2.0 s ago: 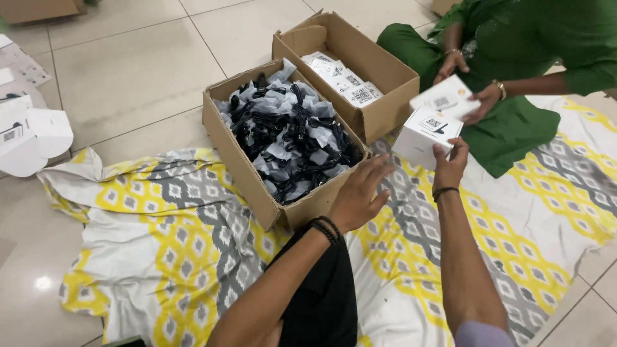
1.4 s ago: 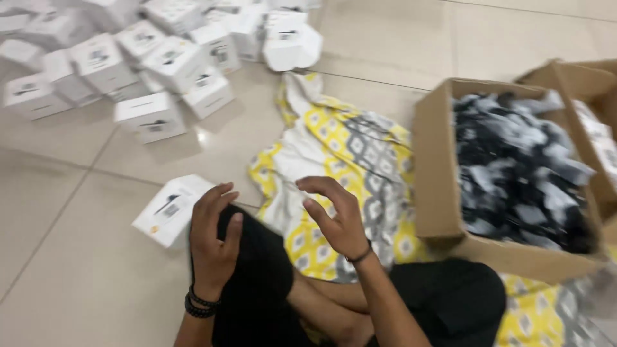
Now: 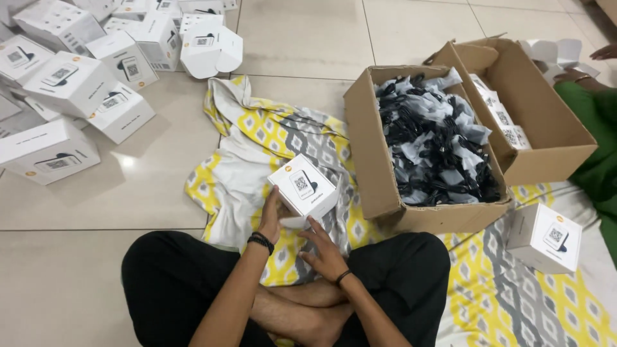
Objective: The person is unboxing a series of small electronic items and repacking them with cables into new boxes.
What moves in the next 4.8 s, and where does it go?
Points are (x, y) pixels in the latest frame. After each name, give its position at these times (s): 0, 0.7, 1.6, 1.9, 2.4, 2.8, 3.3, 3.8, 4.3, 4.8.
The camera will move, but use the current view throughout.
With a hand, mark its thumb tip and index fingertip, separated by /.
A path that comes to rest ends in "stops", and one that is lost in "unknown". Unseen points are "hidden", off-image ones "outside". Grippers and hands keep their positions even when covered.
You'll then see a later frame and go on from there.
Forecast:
white cardboard insert: hidden hidden (302, 196) (307, 182) (251, 182) (241, 185) stops
coiled black cable: hidden hidden hidden hidden hidden hidden (471, 222) (377, 203) (351, 200) (326, 197)
adapter in translucent wrap: hidden hidden hidden hidden hidden hidden (407, 152) (389, 130) (302, 195) (314, 207)
left hand: (278, 187)/(280, 187) (265, 190)/(273, 186) (294, 212)/(289, 193) (304, 189)/(295, 165) (248, 183)/(230, 165) (378, 166)/(380, 155) (396, 165)/(396, 164) (375, 134)/(375, 132) (280, 189)/(290, 188) (312, 210)/(311, 208)
right hand: (301, 256)/(300, 236) (302, 226)/(301, 203) (304, 242)/(305, 238) (310, 233)/(309, 226) (343, 209)/(345, 200) (418, 190)/(411, 185) (460, 235)/(462, 231) (382, 213)/(386, 207) (316, 195)/(309, 194) (313, 225)/(317, 214)

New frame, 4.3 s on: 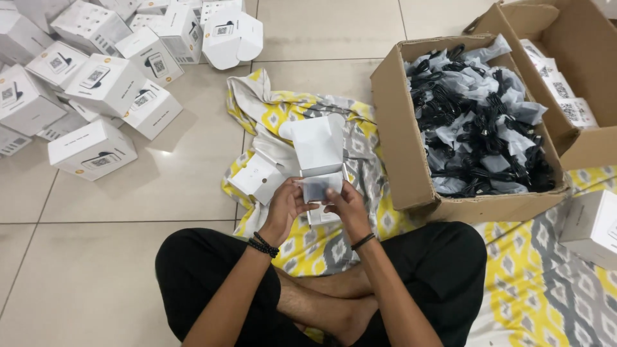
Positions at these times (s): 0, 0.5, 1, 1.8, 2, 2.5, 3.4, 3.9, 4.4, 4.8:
white cardboard insert: (258, 179) (258, 179) (258, 179) (258, 179) (258, 179) (258, 179) (324, 179) (326, 182) stops
coiled black cable: (371, 193) (343, 191) (317, 188) (317, 188) (317, 188) (317, 188) hidden hidden hidden hidden
adapter in translucent wrap: (319, 188) (332, 200) (329, 211) (329, 187) (329, 185) (330, 188) hidden hidden hidden hidden
left hand: (296, 184)/(306, 181) (329, 205)/(328, 202) (319, 209)/(320, 206) (316, 209)/(312, 178) (318, 210)/(312, 179) (313, 205)/(301, 175) (303, 194)/(302, 179) (310, 199)/(306, 186) (311, 197)/(307, 187) (311, 199)/(306, 193)
right hand: (334, 188)/(327, 186) (332, 219)/(336, 207) (329, 218)/(327, 209) (330, 182)/(333, 188) (328, 186)/(333, 184) (335, 193)/(338, 181) (348, 186)/(351, 171) (348, 192)/(350, 174) stops

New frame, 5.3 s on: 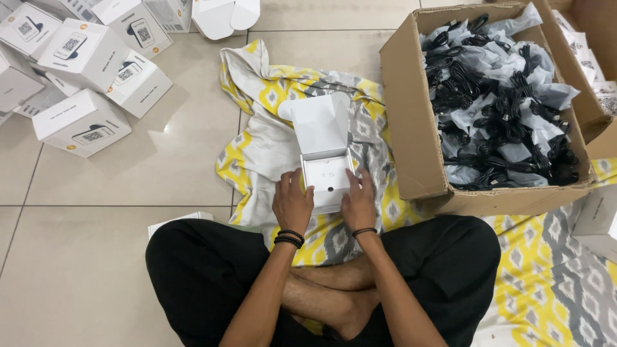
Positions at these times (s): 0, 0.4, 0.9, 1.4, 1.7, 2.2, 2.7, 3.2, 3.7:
white product box with QR picture: (325, 179) (326, 176) (327, 165) (329, 172) (332, 171) (329, 183) (335, 176) (337, 177) (354, 164)
left hand: (313, 191)/(302, 173) (323, 165)/(294, 131) (268, 121)/(299, 118) (307, 154)/(307, 147) (305, 148)/(307, 139) (323, 189)/(301, 165) (294, 160)/(311, 141) (296, 158)/(317, 142) (337, 191)/(321, 153)
right hand: (349, 196)/(350, 169) (343, 178)/(356, 156) (396, 126)/(353, 129) (363, 158)/(355, 147) (367, 143)/(354, 140) (349, 192)/(359, 176) (379, 172)/(368, 157) (380, 170)/(367, 159) (379, 185)/(385, 159)

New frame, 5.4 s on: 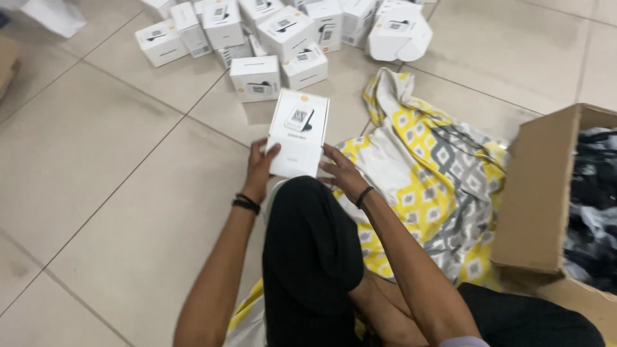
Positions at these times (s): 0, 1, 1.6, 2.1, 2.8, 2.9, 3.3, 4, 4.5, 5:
white product box with QR picture: (299, 132) (442, 194) (436, 199) (429, 205) (428, 200) stops
white cardboard insert: hidden hidden (427, 197) (431, 207) (370, 177) (375, 170) (368, 173) stops
coiled black cable: hidden hidden hidden hidden hidden hidden hidden (515, 257) (473, 225) (433, 193)
adapter in translucent wrap: hidden hidden hidden hidden hidden hidden hidden (597, 206) (445, 196) (431, 213)
left hand: (278, 146)/(271, 141) (407, 218)/(415, 203) (458, 170)/(454, 141) (423, 206)/(427, 190) (364, 183)/(360, 162) (382, 180)/(381, 159) (566, 230)/(567, 220) (587, 209)/(585, 192) (456, 187)/(445, 184) (428, 195)/(423, 210)
right hand: (320, 165)/(320, 148) (428, 260)/(428, 251) (418, 232)/(421, 217) (414, 244)/(418, 232) (454, 244)/(459, 230) (519, 245)/(525, 240) (580, 254)/(594, 261) (533, 276)/(532, 287) (448, 204)/(434, 191) (427, 220)/(427, 211)

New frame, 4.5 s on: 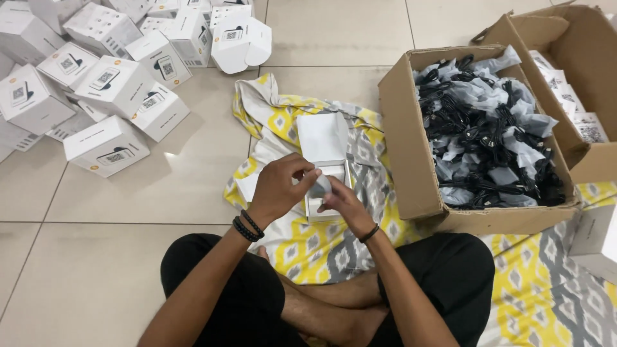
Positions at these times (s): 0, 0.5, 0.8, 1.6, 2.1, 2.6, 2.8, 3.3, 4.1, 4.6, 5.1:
white cardboard insert: (249, 186) (249, 186) (249, 186) (249, 186) (249, 186) (249, 186) (249, 186) (249, 186) (258, 182) (327, 172) (327, 178)
coiled black cable: (363, 193) (318, 183) (318, 183) (318, 183) (318, 183) (318, 183) (318, 183) (318, 183) (318, 183) hidden hidden
adapter in translucent wrap: (320, 185) (329, 198) (332, 198) (332, 185) (330, 183) (331, 182) (332, 180) (332, 181) (326, 182) hidden hidden
left hand: (320, 175)/(313, 176) (318, 184)/(322, 198) (330, 200)/(329, 201) (318, 201)/(313, 181) (316, 197)/(311, 179) (313, 197)/(310, 179) (315, 196)/(311, 176) (316, 196)/(312, 177) (260, 193)/(241, 186) (307, 186)/(308, 167) (315, 199)/(304, 175)
right hand: (328, 189)/(316, 182) (328, 207)/(326, 198) (332, 206)/(335, 190) (334, 183)/(331, 192) (332, 181)/(329, 191) (333, 181)/(330, 189) (333, 180)/(329, 187) (335, 180)/(331, 183) (278, 183)/(282, 164) (351, 180)/(354, 164) (344, 192)/(348, 169)

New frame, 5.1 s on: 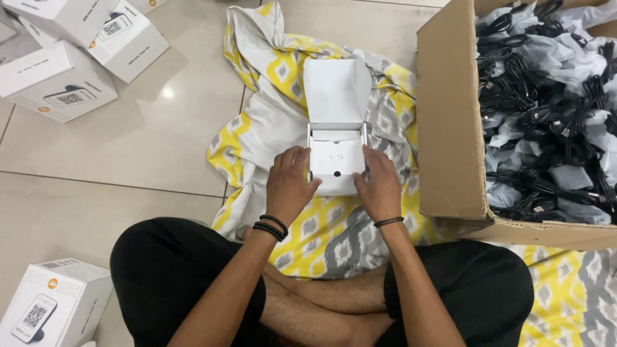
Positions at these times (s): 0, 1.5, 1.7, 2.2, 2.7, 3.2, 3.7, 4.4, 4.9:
white product box with QR picture: (337, 157) (341, 172) (341, 177) (350, 183) (344, 183) (344, 179) (341, 180) (499, 231) outside
left hand: (319, 181)/(307, 149) (319, 160)/(306, 135) (326, 174)/(305, 156) (297, 153)/(324, 131) (304, 149)/(328, 142) (319, 150)/(322, 150) (324, 156)/(330, 156) (485, 272)/(494, 195) (589, 316)/outside
right hand: (356, 175)/(365, 147) (369, 163)/(370, 140) (356, 179)/(365, 155) (428, 170)/(390, 144) (398, 165)/(377, 144) (385, 162)/(377, 140) (386, 161)/(367, 153) (553, 284)/(582, 229) outside

